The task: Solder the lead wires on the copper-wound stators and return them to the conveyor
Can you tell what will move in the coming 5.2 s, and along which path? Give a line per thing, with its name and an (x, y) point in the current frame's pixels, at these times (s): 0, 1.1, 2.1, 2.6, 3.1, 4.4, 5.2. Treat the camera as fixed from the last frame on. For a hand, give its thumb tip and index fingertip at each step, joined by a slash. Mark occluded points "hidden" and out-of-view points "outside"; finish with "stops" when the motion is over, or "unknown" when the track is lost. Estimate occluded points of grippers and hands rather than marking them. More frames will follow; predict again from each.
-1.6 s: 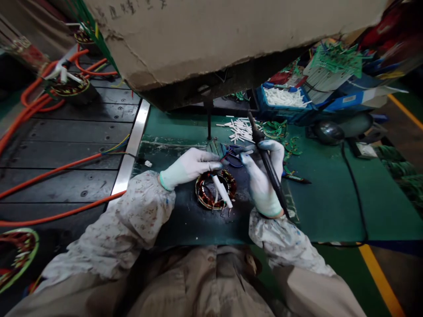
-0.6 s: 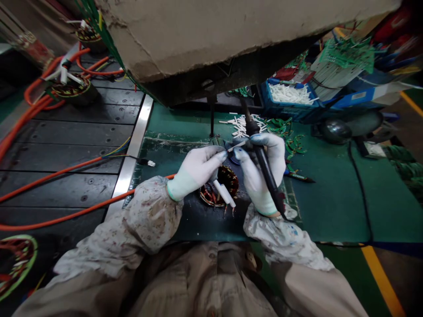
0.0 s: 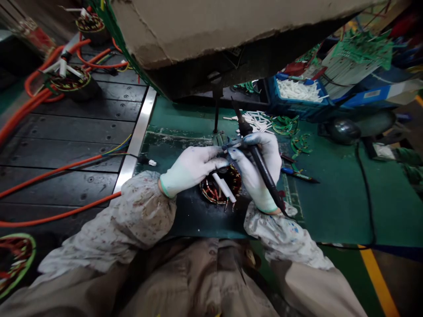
black soldering iron: (258, 158) (238, 154) (300, 157) (286, 156) (264, 155) (253, 170) (279, 205)
orange power cord: (66, 213) (66, 213) (131, 183) (90, 190) (61, 209) (124, 184) (128, 186)
left hand: (228, 160)/(231, 155) (218, 157)/(216, 164) (217, 147)/(216, 148) (227, 151)/(223, 150) (225, 156)/(219, 152) (220, 149)/(219, 150) (222, 154)/(221, 155)
right hand: (234, 150)/(247, 143) (225, 158)/(230, 145) (300, 159)/(292, 150) unknown

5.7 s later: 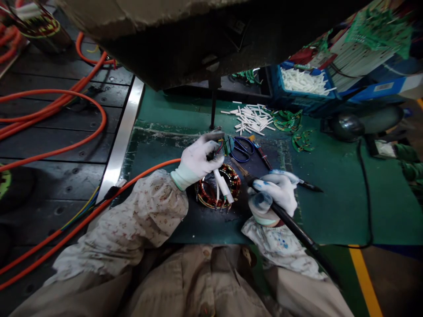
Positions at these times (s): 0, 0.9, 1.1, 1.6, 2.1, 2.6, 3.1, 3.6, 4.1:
black soldering iron: (280, 212) (247, 153) (247, 154) (255, 174) (286, 207) (286, 207) (244, 161) (245, 164) (248, 158)
orange power cord: (99, 208) (93, 219) (92, 221) (90, 227) (96, 222) (110, 208) (115, 206) (120, 203) (128, 199)
right hand: (256, 188)/(255, 184) (235, 155)/(239, 139) (236, 156)/(239, 142) (243, 170)/(248, 160) (261, 191)/(254, 182) (263, 191)/(253, 180) (233, 157)/(233, 143) (234, 161)/(239, 147) (236, 154)/(238, 146)

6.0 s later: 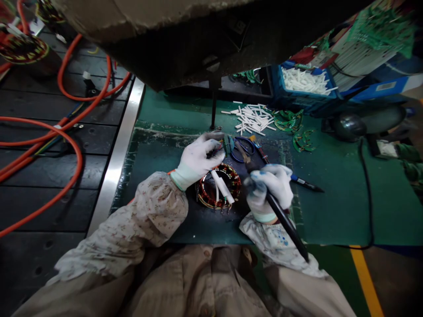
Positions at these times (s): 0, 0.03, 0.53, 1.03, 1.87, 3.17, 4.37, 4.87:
black soldering iron: (266, 190) (267, 191) (243, 165) (275, 196) (277, 203) (275, 202) (274, 205) (285, 195)

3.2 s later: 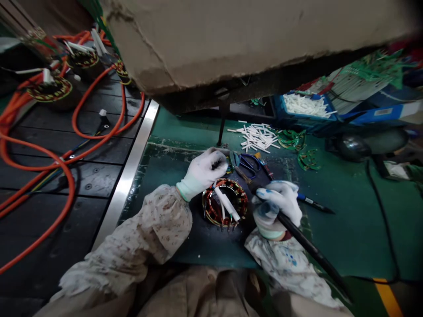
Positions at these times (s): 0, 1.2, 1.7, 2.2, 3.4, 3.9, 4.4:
black soldering iron: (286, 221) (284, 225) (295, 215) (314, 213) hidden hidden (259, 183)
blue-handled scissors: (247, 165) (247, 165) (247, 165) (247, 165) hidden hidden (244, 173)
right hand: (265, 202)/(255, 195) (261, 202)/(253, 196) (277, 190)/(274, 180) (317, 213)/(313, 202) unknown

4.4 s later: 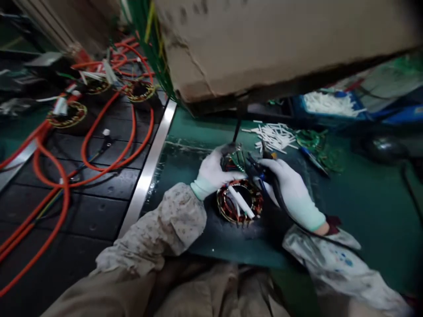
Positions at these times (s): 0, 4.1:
black soldering iron: (274, 183) (318, 169)
blue-handled scissors: (258, 173) (349, 199)
left hand: (245, 178)/(232, 151) (180, 122)/(177, 124)
right hand: (262, 180)/(257, 166) (309, 167)/(317, 155)

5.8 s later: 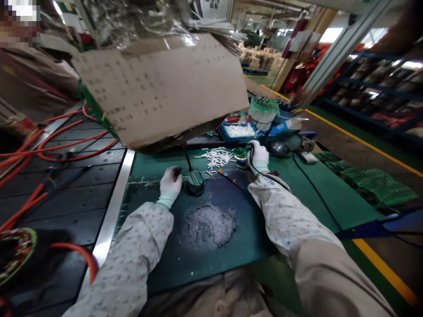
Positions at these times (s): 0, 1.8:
black soldering iron: (252, 151) (228, 173)
left hand: (180, 175)/(181, 169) (198, 192)/(191, 169)
right hand: (249, 153)/(246, 146) (214, 168)/(224, 160)

